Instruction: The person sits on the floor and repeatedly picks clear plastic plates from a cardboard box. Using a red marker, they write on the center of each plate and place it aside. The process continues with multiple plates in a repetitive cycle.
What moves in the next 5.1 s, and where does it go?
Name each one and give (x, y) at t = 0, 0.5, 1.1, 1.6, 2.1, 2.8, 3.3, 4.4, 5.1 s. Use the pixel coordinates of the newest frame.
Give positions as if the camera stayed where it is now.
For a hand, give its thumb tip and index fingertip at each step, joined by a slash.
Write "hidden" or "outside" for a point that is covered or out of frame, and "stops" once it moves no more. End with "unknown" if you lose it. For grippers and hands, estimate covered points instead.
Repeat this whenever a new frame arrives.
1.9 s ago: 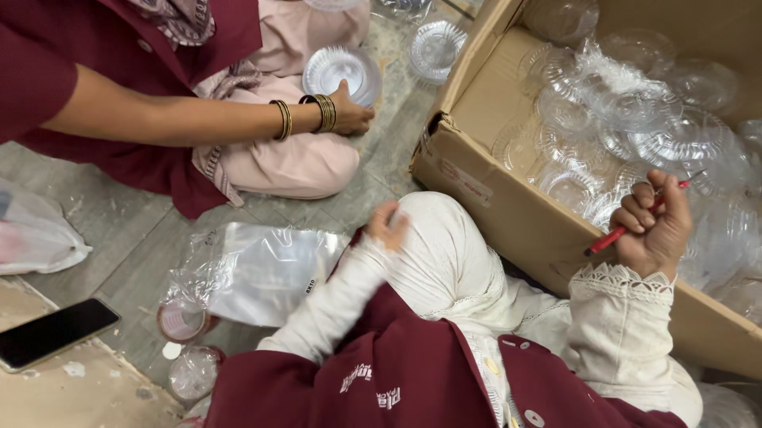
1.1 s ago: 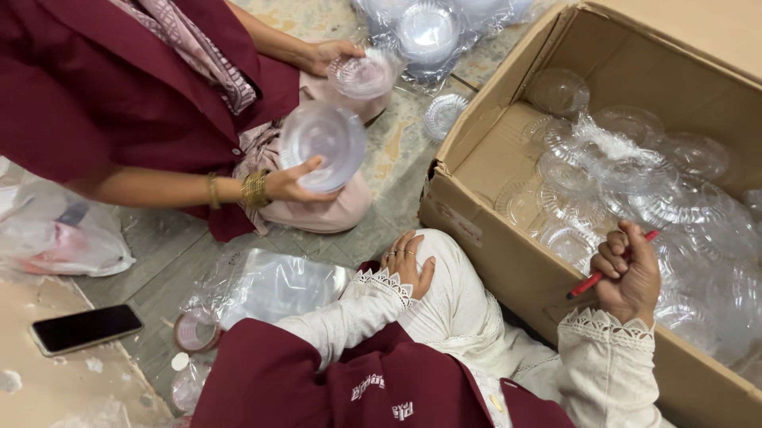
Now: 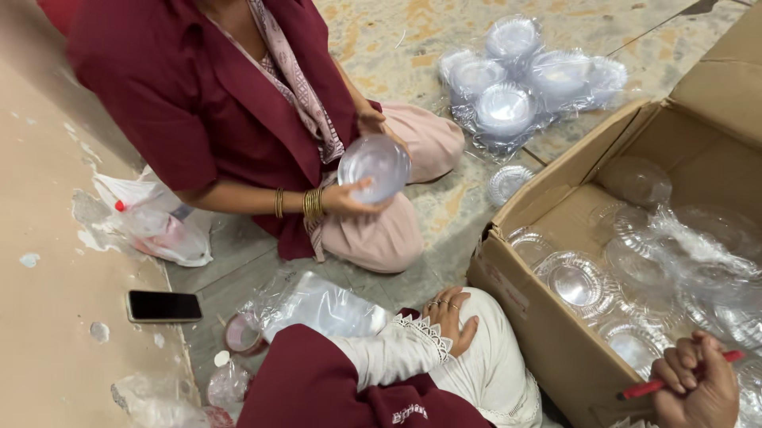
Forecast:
red marker-like cutter: (679, 374) (673, 376) (676, 379) (674, 382) outside outside outside outside outside
few nested clear plastic plates: hidden hidden hidden hidden hidden (641, 260) (636, 259) (632, 282) (695, 286)
left hand: (472, 320)/(464, 291) (469, 321)/(462, 292) (470, 321)/(462, 292) (468, 324)/(461, 294) (481, 258)/(473, 238) (569, 288)/(569, 278) (619, 252)/(620, 247) (617, 281)/(622, 283) (674, 238)/(661, 262)
right hand: (711, 342)/(698, 346) (704, 344)/(693, 347) (705, 346)/(693, 351) (703, 348)/(692, 352) outside outside outside outside (733, 347)/(729, 324)

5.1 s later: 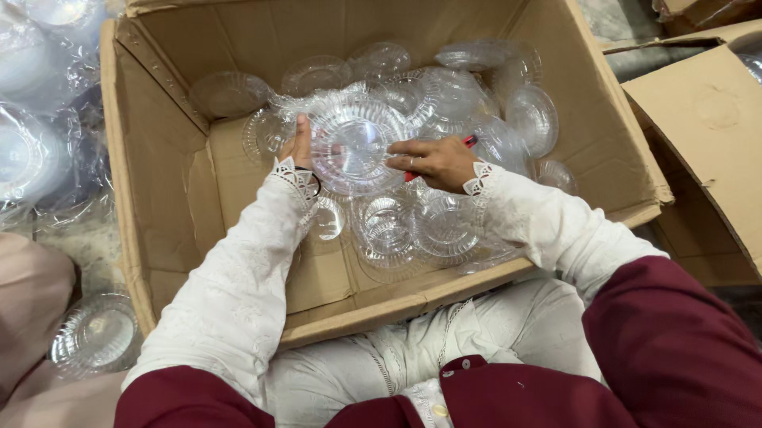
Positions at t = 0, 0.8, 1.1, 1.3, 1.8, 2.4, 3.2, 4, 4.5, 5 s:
red marker-like cutter: (441, 158) (393, 207) (434, 122) (471, 125) (516, 89) (448, 104) (703, 174) (623, 309) (651, 356) (686, 276)
few nested clear plastic plates: (355, 147) (263, 101) (265, 120) (344, 156) (331, 134) (371, 155) (358, 120) (497, 283) (409, 260) (272, 77)
clear fluted plastic plate: hidden hidden hidden hidden (456, 74) (391, 132) (652, 107) (535, 282) (635, 302) (640, 303)
left hand: (307, 120)/(324, 138) (235, 92)/(227, 87) (258, 112)/(247, 106) (313, 129)/(317, 122) (300, 132)/(294, 129) (329, 146)/(331, 145) (329, 129)/(313, 113) (454, 267)/(443, 251) (365, 258)/(360, 233) (214, 59)/(208, 53)
right hand: (409, 169)/(393, 160) (394, 238)/(394, 216) (419, 150)/(418, 140) (437, 131)/(435, 127) (475, 83)/(475, 76) (419, 106)/(420, 103) (718, 127)/(724, 131) (589, 290)/(584, 281) (651, 305)/(647, 307) (644, 270)/(653, 255)

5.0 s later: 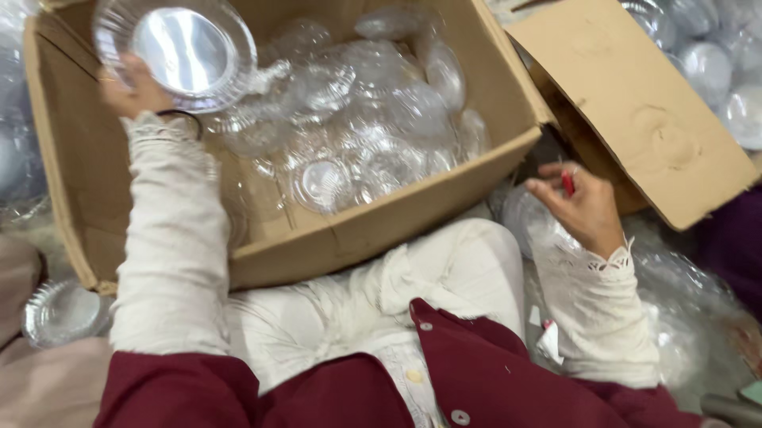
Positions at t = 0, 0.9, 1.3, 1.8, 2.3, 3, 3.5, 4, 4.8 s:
red marker-like cutter: (568, 185) (424, 81) (423, 88) (442, 90) hidden hidden (436, 83) (425, 115) (494, 295)
few nested clear plastic plates: (176, 50) (254, 124) (259, 120) (257, 118) (261, 114) (264, 126) (257, 120) (304, 121) (359, 272)
thick stack of clear plastic plates: (419, 113) (419, 113) (419, 113) (419, 113) (416, 103) (371, 104) (378, 67) (345, 86) (365, 263)
clear fluted plastic plate: hidden hidden hidden hidden hidden hidden (402, 103) (391, 147) (440, 335)
left hand: (118, 37)/(114, 33) (225, 113)/(227, 114) (231, 108)/(234, 110) (231, 99)/(223, 99) (233, 97)/(233, 98) (239, 108)/(241, 110) (229, 103)/(228, 102) (261, 87)/(264, 69) (335, 272)/(325, 244)
right hand: (532, 185)/(544, 174) (415, 108)/(426, 81) (410, 109)/(425, 85) (419, 80)/(421, 57) (423, 99)/(425, 74) (383, 105)/(385, 70) (393, 68)/(386, 47) (381, 94)/(374, 69) (459, 299)/(445, 271)

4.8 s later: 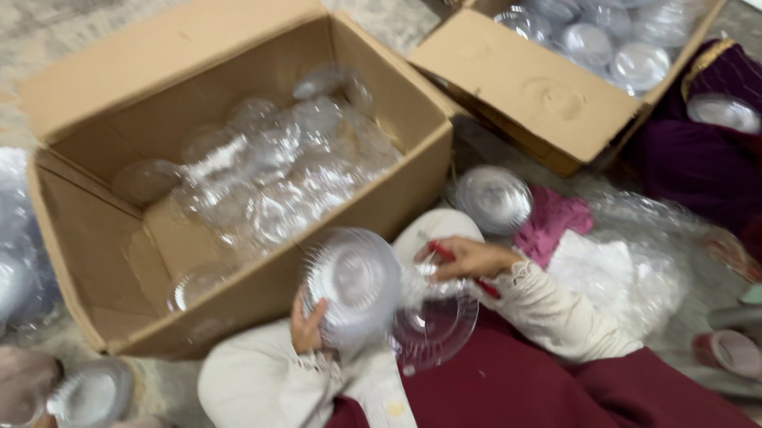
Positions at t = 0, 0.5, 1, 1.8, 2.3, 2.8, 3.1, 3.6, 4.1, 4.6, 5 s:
red marker-like cutter: (462, 267) (528, 245) (479, 265) (532, 199) (426, 258) (403, 272) (393, 283) (363, 286) (379, 287) (377, 302) (387, 292)
few nested clear plastic plates: (348, 291) (373, 314) stops
thick stack of clear plastic plates: (351, 283) (373, 313) stops
clear fluted plastic plate: (426, 319) (477, 219) (357, 237) (363, 309) (332, 291) (328, 293) (310, 285) (322, 342) (359, 363) (359, 359) (337, 321)
left hand: (324, 296)/(311, 275) (346, 307)/(323, 284) (338, 266)/(339, 265) (345, 300)/(318, 287) (294, 301)/(297, 303) (284, 328)/(291, 319) (294, 349)/(293, 335) (275, 367)/(273, 355) (317, 354)/(324, 352) (304, 335)/(324, 343) (293, 347)/(309, 331)
right hand: (432, 280)/(416, 262) (505, 222)/(510, 223) (453, 253)/(464, 256) (499, 190)/(523, 187) (402, 262)/(404, 259) (373, 271)/(376, 274) (364, 278)/(366, 282) (346, 302)/(344, 297) (355, 299)/(363, 311) (353, 308)/(362, 321) (360, 280)/(362, 301)

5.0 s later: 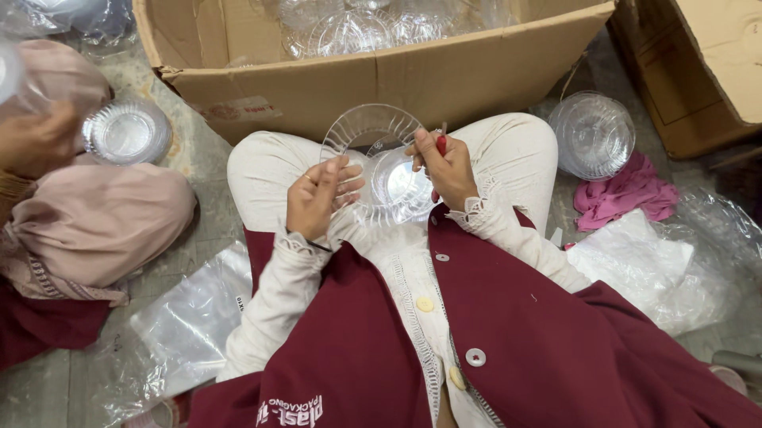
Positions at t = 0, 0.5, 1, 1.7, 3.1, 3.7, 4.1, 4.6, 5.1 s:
red marker-like cutter: (438, 160) (427, 156) (458, 166) (448, 183) (450, 162) (449, 159) (448, 160) (451, 162) (446, 158)
clear fluted plastic plate: (376, 164) (364, 180) (346, 195) (310, 150) (364, 165) (365, 151) (364, 148) (365, 144) (357, 136)
left hand: (327, 164)/(345, 162) (302, 155)/(331, 166) (318, 153)/(329, 158) (302, 178)/(312, 168) (340, 190)/(352, 184) (347, 177)/(356, 171) (348, 176)/(358, 169) (351, 175)/(359, 166) (348, 171)/(355, 162)
right hand: (419, 133)/(408, 159) (407, 133)/(399, 152) (430, 160)/(420, 165) (434, 145)/(415, 151) (442, 200)/(451, 163) (437, 207)/(447, 160) (438, 202)/(443, 161) (429, 213)/(452, 166) (415, 211)/(443, 158)

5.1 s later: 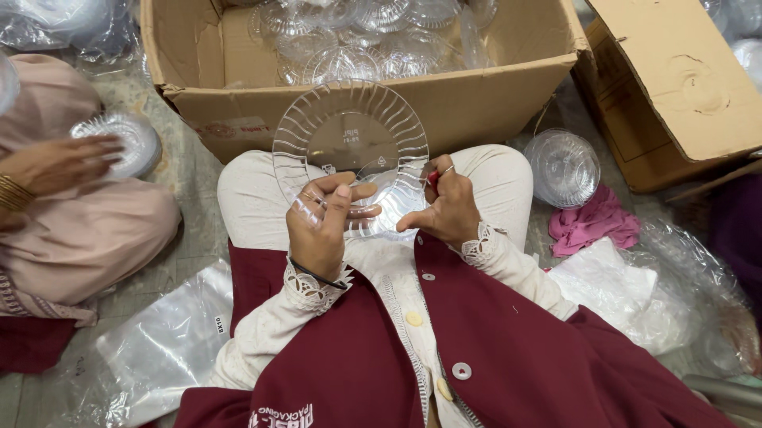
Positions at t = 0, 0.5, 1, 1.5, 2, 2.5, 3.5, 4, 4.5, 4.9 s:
red marker-like cutter: (432, 181) (421, 183) (419, 185) (415, 184) (412, 184) (401, 189) (432, 145) (427, 174) (412, 181) (408, 175)
clear fluted plastic plate: (350, 157) (342, 157) (343, 152) (341, 147) (338, 148) (333, 147) (351, 157) (335, 185) (332, 194) (325, 187)
left hand: (341, 188)/(348, 181) (337, 187)/(342, 177) (339, 186)/(343, 177) (342, 181)/(346, 171) (341, 180)/(346, 169) (337, 176)/(342, 163) (317, 174)/(333, 152) (310, 195)/(321, 190) (307, 200)/(321, 197) (300, 195)/(313, 191)
right hand: (403, 229)/(429, 181) (390, 224)/(417, 179) (391, 222)/(415, 179) (382, 217)/(411, 173) (380, 215)/(407, 178) (372, 207)/(396, 180) (405, 143)/(408, 150) (407, 231)/(416, 171) (410, 233)/(415, 186) (406, 217)/(411, 182)

